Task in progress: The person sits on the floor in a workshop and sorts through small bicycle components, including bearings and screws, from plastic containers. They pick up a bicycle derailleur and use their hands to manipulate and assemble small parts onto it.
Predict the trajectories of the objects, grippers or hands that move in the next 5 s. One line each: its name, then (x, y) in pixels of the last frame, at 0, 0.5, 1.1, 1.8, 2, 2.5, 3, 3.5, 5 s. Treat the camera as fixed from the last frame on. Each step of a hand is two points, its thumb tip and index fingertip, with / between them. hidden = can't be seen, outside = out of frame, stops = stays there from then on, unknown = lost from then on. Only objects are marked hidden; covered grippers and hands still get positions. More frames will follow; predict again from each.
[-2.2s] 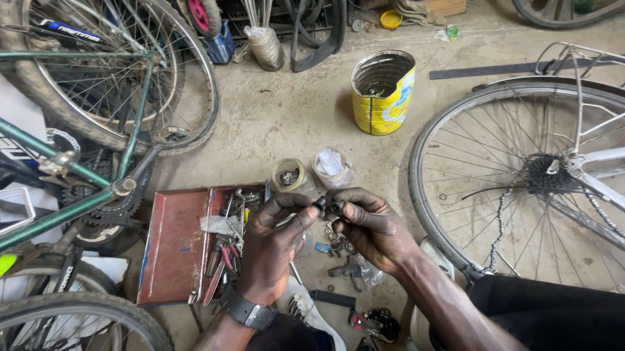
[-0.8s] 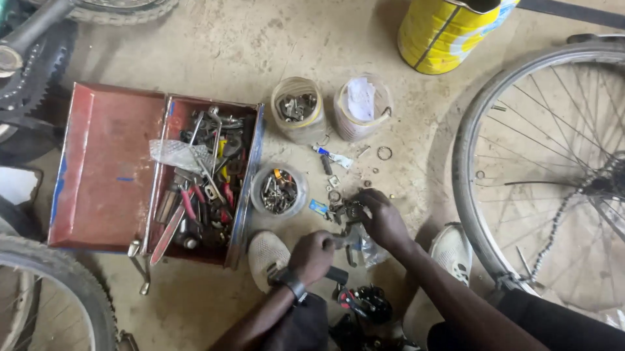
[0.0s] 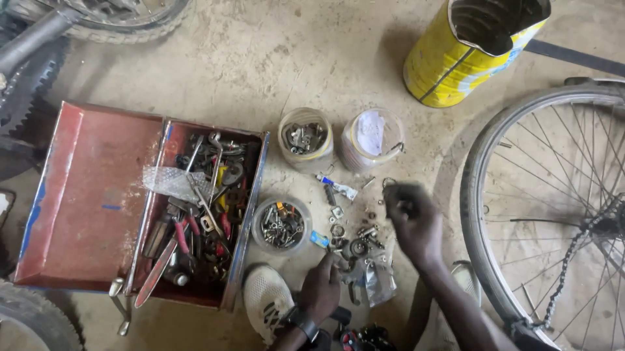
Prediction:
small blue packet: (319, 239) (319, 239) (319, 239) (319, 239) (314, 231) (314, 238) (340, 228) (380, 138) (380, 138)
left hand: (334, 269)/(341, 264) (321, 252)/(331, 245) (308, 245)/(323, 239) (302, 245)/(314, 235) (318, 241)/(316, 236) (313, 249)/(311, 232) (345, 234)/(341, 237) (373, 153)/(363, 147) (348, 247)/(340, 240)
right hand: (380, 199)/(383, 188) (354, 218)/(352, 210) (350, 225)/(353, 222) (327, 243)/(328, 221) (331, 253)/(331, 227) (374, 167)/(380, 158) (377, 215)/(379, 209) (378, 205)/(387, 195) (371, 229)/(371, 220)

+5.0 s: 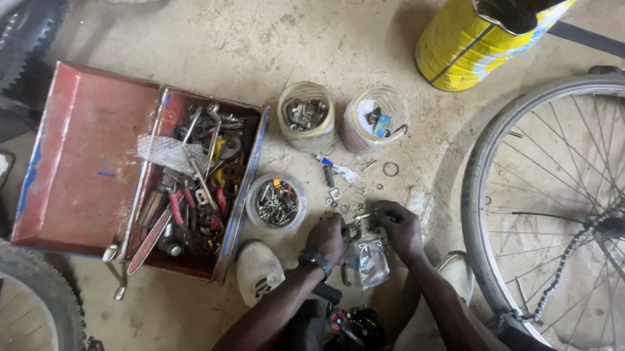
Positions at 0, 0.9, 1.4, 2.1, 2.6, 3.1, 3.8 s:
short metal bushing: hidden (388, 198) (385, 196) (370, 214) (362, 226) (362, 233) hidden
left hand: (347, 234)/(340, 226) (331, 185)/(368, 196) (320, 182)/(373, 199) (356, 214)/(369, 243) (352, 226)/(372, 239) (353, 245)/(369, 248) (328, 226)/(336, 230)
right hand: (372, 218)/(373, 209) (389, 208)/(396, 176) (394, 203)/(397, 181) (377, 213)/(370, 201) (372, 223)/(366, 214) (371, 231)/(361, 211) (437, 165)/(439, 157)

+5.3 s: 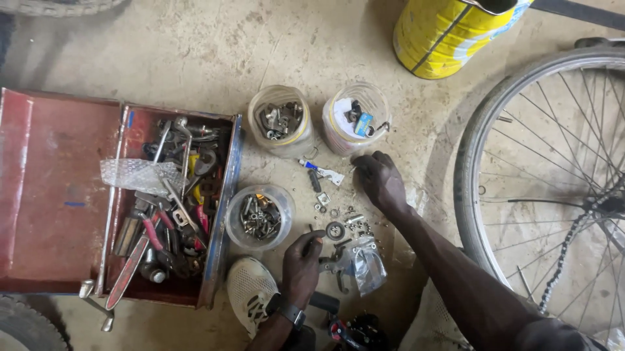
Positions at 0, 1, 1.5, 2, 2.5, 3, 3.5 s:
left hand: (319, 244)/(326, 234) (313, 242)/(322, 232) (314, 241)/(321, 234) (316, 240)/(325, 236) (306, 239)/(318, 230) (291, 232)/(313, 229) (291, 230)/(322, 229)
right hand: (362, 172)/(357, 162) (373, 169)/(377, 156) (362, 211)/(360, 205) (354, 222)/(351, 218) (348, 131)/(356, 100) (308, 225)/(305, 207) (321, 219)/(310, 201)

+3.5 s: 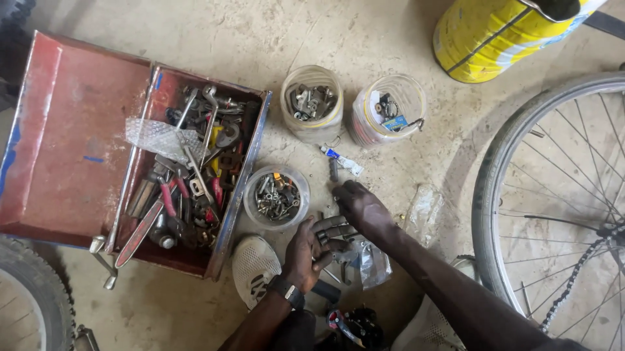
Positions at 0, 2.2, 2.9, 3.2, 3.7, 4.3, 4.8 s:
small clear plastic bag: (374, 265) (384, 257) (399, 111) (405, 106) stops
flat grey multi-size spanner: (349, 258) (349, 261) (359, 233) (355, 233) (314, 209) (188, 166) (188, 166)
left hand: (310, 217)/(341, 220) (324, 258)/(326, 249) (345, 255)/(340, 249) (349, 253)/(346, 251) (317, 232)/(323, 230) (337, 248)/(360, 253) (328, 230)/(323, 231)
right hand: (340, 209)/(331, 190) (388, 236)/(385, 225) (411, 106)/(408, 95) (391, 162)/(395, 161) (369, 233)/(363, 221) (360, 230)/(360, 216) (408, 198)/(401, 189)

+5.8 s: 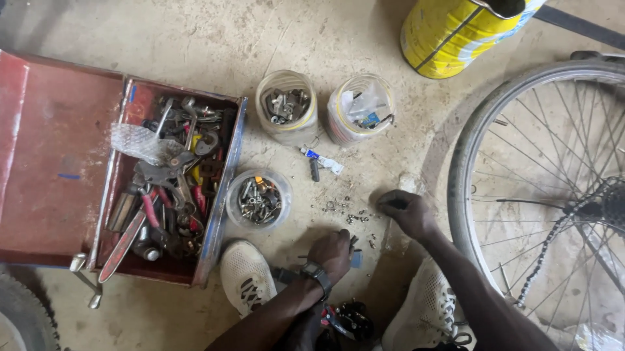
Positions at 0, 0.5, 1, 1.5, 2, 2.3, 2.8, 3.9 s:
left hand: (351, 247)/(344, 244) (343, 246)/(339, 241) (371, 145)/(358, 150) (320, 159)/(331, 168) (314, 229)/(309, 223) (314, 221)/(308, 206) (316, 217)/(313, 211) (312, 229)/(309, 227)
right hand: (383, 208)/(383, 203) (373, 229)/(373, 220) (397, 137)/(408, 134) (393, 110)/(391, 105) (352, 206)/(348, 200) (352, 206)/(353, 197) (333, 208)/(333, 203) (322, 214)/(323, 209)

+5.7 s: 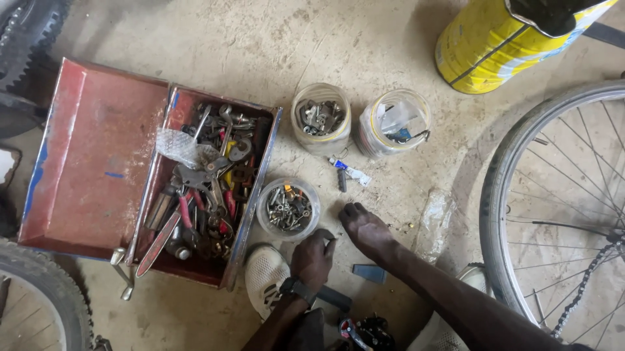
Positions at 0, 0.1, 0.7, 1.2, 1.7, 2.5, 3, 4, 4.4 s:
left hand: (332, 240)/(328, 238) (337, 241)/(333, 239) (341, 239)/(336, 239) (343, 240)/(336, 238) (341, 235)/(337, 228) (337, 248)/(337, 241) (364, 231)/(361, 224) stops
right hand: (362, 201)/(365, 197) (349, 222)/(343, 218) (351, 216)/(349, 209) (349, 219)/(350, 217) (348, 204)/(341, 210) (372, 183)/(369, 181) (376, 223)/(380, 214) (393, 231)/(393, 225) (394, 230)/(395, 219)

